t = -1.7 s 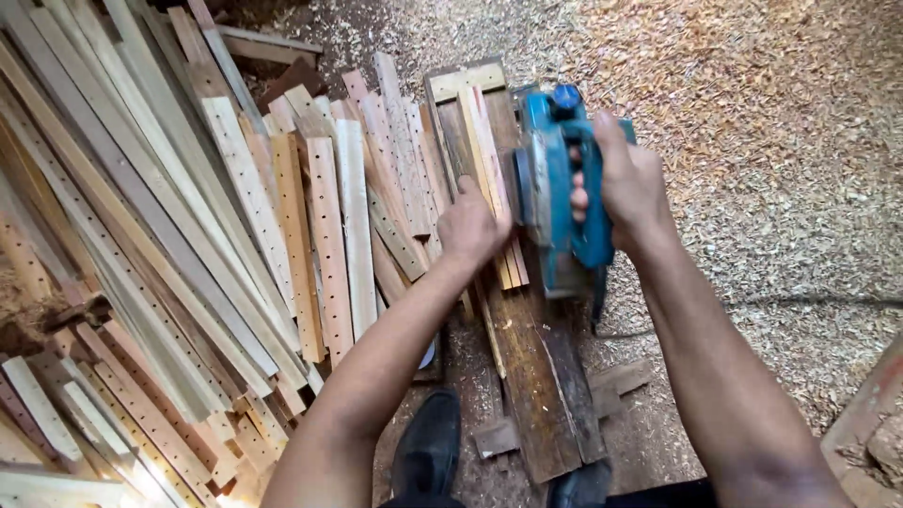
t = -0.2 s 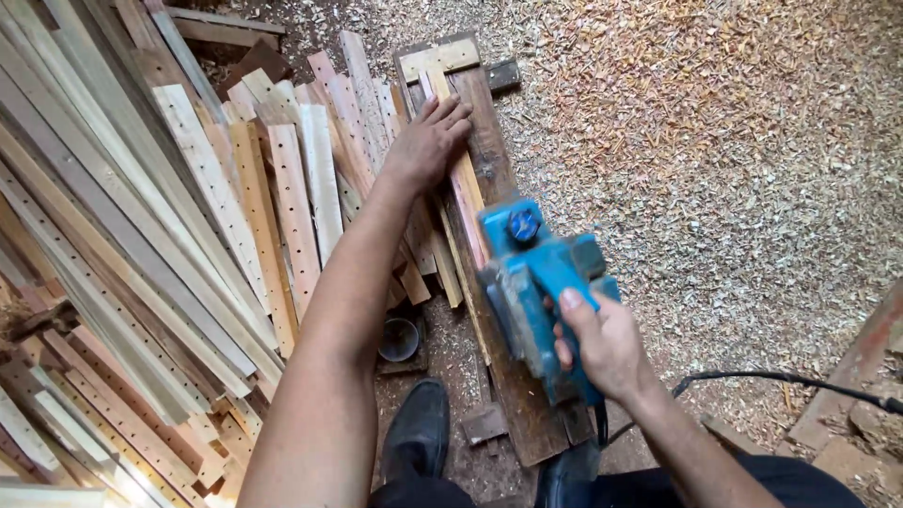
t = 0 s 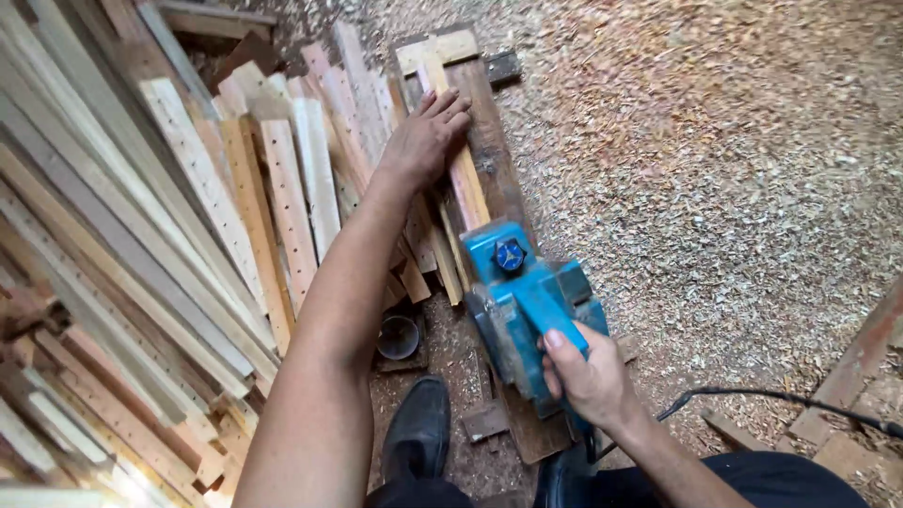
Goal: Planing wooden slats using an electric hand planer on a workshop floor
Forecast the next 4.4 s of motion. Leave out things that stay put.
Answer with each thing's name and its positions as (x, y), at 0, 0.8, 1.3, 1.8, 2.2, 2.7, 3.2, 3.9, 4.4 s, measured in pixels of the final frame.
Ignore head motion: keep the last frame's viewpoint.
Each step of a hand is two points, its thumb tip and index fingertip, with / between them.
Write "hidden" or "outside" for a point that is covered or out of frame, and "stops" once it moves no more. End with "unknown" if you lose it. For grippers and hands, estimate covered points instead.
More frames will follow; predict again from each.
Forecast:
blue electric hand planer: (533, 313) (438, 71) (519, 117) (486, 112) stops
bunch of drilled slats, tan and pink: (456, 158) (470, 204) (442, 161) (388, 151) (410, 200) (438, 216) (355, 280) outside outside
left hand: (439, 133)/(474, 113) (380, 139)/(379, 112) (456, 194)/(452, 185) (392, 198)/(387, 168) (422, 223)/(416, 195) (444, 233)/(444, 215) (366, 302)/(354, 273) (68, 270)/(16, 239) outside
right hand: (551, 329)/(543, 351) outside/(436, 26) (527, 20)/(517, 73) (474, 122)/(482, 100) (420, 301)/(434, 258) (438, 344)/(452, 313) (391, 390)/(391, 365) (79, 347)/(119, 334) outside

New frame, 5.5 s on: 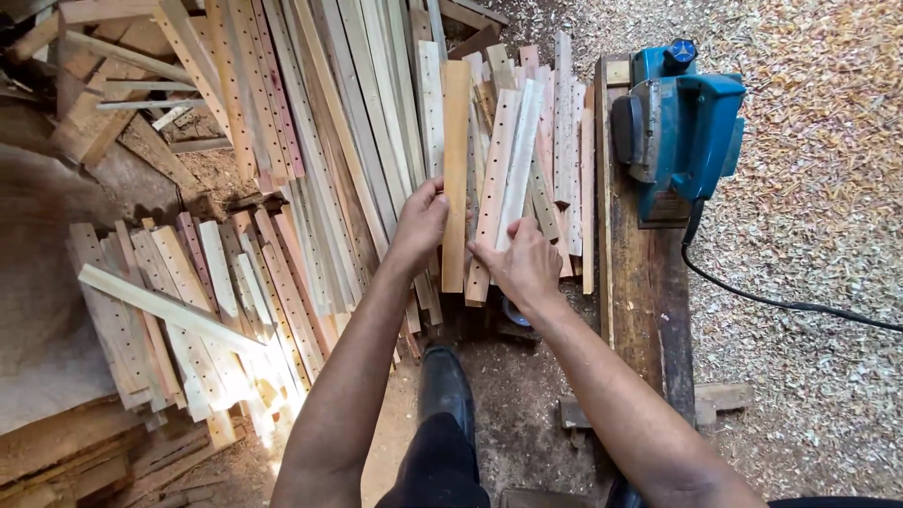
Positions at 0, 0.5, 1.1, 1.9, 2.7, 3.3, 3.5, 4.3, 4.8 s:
blue electric hand planer: (677, 134) (677, 134) (677, 134) (677, 134) (677, 134) (677, 134) (677, 134) (742, 212) (675, 326)
bunch of drilled slats, orange and white: (480, 183) (480, 184) (480, 194) (518, 211) (616, 252) (680, 227) (653, 196) (651, 191) (642, 159)
left hand: (443, 198)/(455, 176) (460, 192)/(455, 196) (460, 200)/(458, 200) (510, 203)/(512, 207) (651, 263)/(576, 221) (710, 255)/(658, 227) (677, 214)/(635, 193) (670, 206)/(634, 164) (668, 137)/(634, 77)
right hand: (469, 247)/(509, 237) (480, 246)/(500, 244) (500, 237)/(517, 233) (553, 260)/(545, 249) (598, 337)/(596, 324) (651, 319)/(647, 298) (661, 264)/(669, 243) (842, 150)/(777, 177) (711, 333)/(708, 365)

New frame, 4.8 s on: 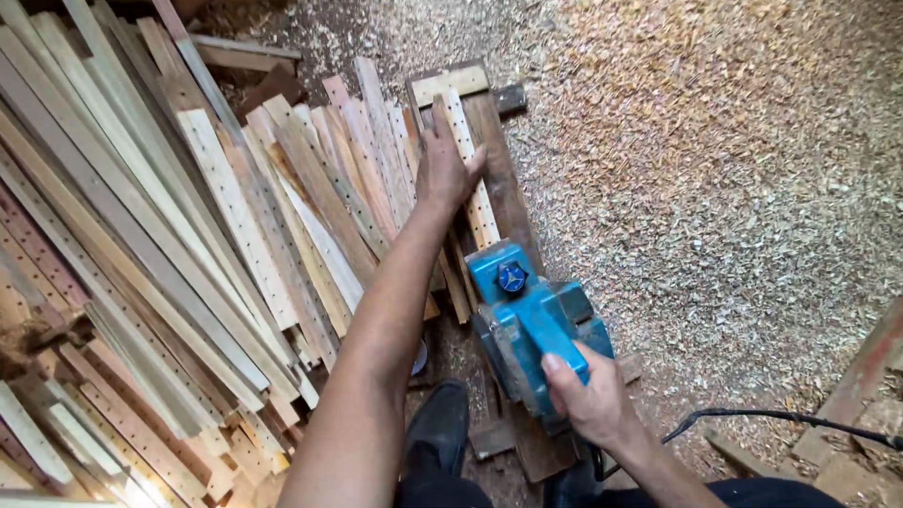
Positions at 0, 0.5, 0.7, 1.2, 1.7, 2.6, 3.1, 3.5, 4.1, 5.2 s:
blue electric hand planer: (539, 336) (482, 202) (457, 110) (534, 311) (474, 191) (537, 206) (537, 224) (562, 279) (519, 316) (543, 291)
bunch of drilled slats, orange and white: (467, 176) (449, 107) (449, 107) (462, 173) (441, 90) (450, 216) (456, 215) (469, 202) (470, 175) (470, 171)
left hand: (486, 146)/(433, 95) (383, 114)/(381, 114) (379, 137)/(377, 123) (448, 165)/(476, 129) (380, 149)/(377, 82) (443, 229)/(463, 234) (452, 256)/(439, 230) (472, 194)/(485, 187) (469, 161)/(489, 157) (491, 164)/(447, 142)
right hand: (550, 359)/(558, 387) (488, 164)/(487, 209) (452, 29)/(456, 89) (549, 317)/(539, 335) (478, 152)/(476, 199) (553, 145)/(546, 204) (544, 163)/(546, 214) (590, 236)/(569, 283) (528, 330)/(524, 353) (557, 262)/(546, 314)

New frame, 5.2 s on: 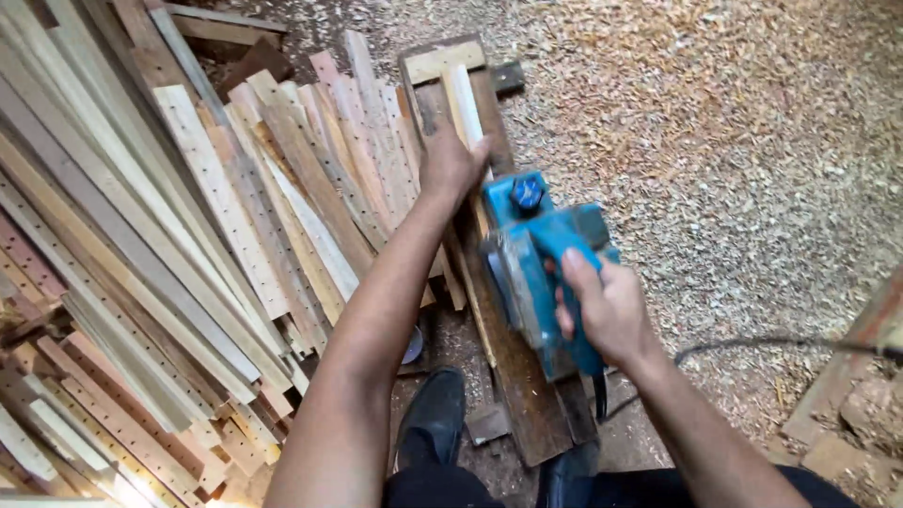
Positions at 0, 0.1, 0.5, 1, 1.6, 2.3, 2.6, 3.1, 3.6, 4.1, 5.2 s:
blue electric hand planer: (547, 275) (546, 300) (524, 265) (464, 77) (590, 245) (593, 250) (577, 269) (544, 298) (492, 197) (478, 94) (486, 118)
bunch of drilled slats, orange and white: (471, 152) (479, 151) (472, 135) (472, 135) (478, 169) (482, 192) (477, 177) (469, 162) (449, 92) (449, 92) (392, 156)
left hand: (493, 144)/(447, 121) (491, 136)/(451, 114) (457, 100)/(441, 115) (403, 141)/(408, 142) (473, 175)/(475, 166) (494, 199)/(500, 185) (485, 182)/(488, 173) (480, 149)/(447, 136) (374, 99)/(377, 101) (409, 154)/(414, 142) (399, 182)/(387, 148)
right hand: (567, 245)/(555, 299) (568, 287)/(559, 333) (536, 248)/(535, 296) outside/(474, 46) (640, 188)/(607, 220) (622, 196)/(600, 238) (608, 226)/(587, 270) (559, 303)/(563, 344) (500, 160)/(504, 212) outside/(492, 58) (512, 98)/(513, 93)

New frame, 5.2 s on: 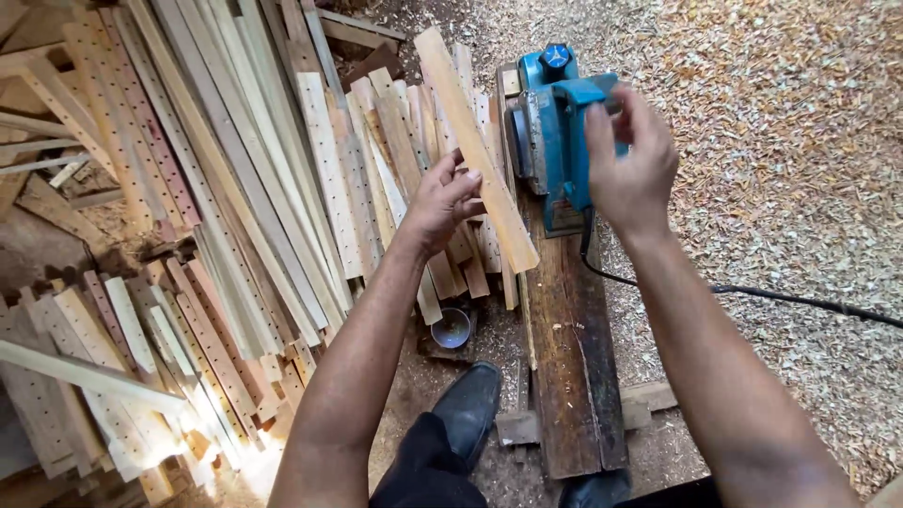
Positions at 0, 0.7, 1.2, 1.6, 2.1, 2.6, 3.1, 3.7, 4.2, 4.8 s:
bunch of drilled slats, orange and white: (476, 152) (512, 229) (521, 329) (386, 306) (271, 279) (134, 155) (71, 109) (102, 121) stops
left hand: (477, 175)/(471, 147) (512, 250)/(511, 234) (566, 425)/(532, 354) (381, 340)/(387, 304) (253, 314)/(251, 279) (178, 219)/(158, 201) (76, 159)/(101, 146) (339, 258)/(343, 249) (371, 255)/(368, 258) (361, 248)/(374, 244)
right hand: (595, 107)/(597, 105) (512, 367)/(530, 348) (510, 483)/(517, 436) (402, 426)/(426, 422) (292, 392)/(309, 364) (167, 222)/(176, 242) (89, 192)/(86, 187) (412, 241)/(419, 229) (447, 256)/(445, 238) (380, 304)/(382, 306)

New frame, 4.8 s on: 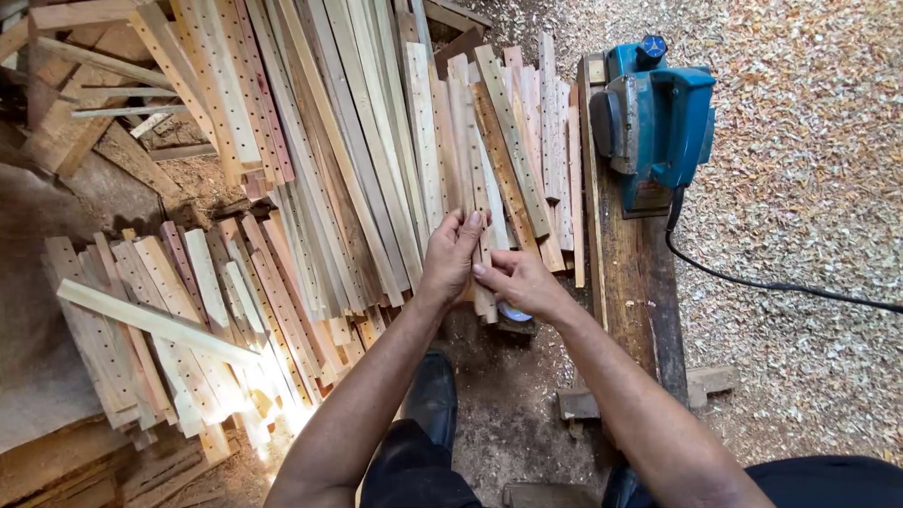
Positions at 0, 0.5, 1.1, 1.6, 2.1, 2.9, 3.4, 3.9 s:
bunch of drilled slats, pale beige: (470, 205) (448, 206) (473, 207) (609, 231) (812, 302) (709, 226) (687, 197) (632, 166)
left hand: (476, 209)/(480, 210) (456, 208)/(452, 215) (483, 206)/(479, 207) (636, 236)/(602, 230) (853, 320)/(700, 261) (711, 221)/(677, 211) (696, 184)/(659, 191) (654, 181)/(615, 173)
right hand: (481, 268)/(478, 271) (513, 245)/(523, 225) (488, 266)/(498, 243) (586, 325)/(591, 312) (754, 442)/(747, 412) (664, 320)/(665, 303) (637, 296)/(647, 283) (627, 242)/(638, 209)

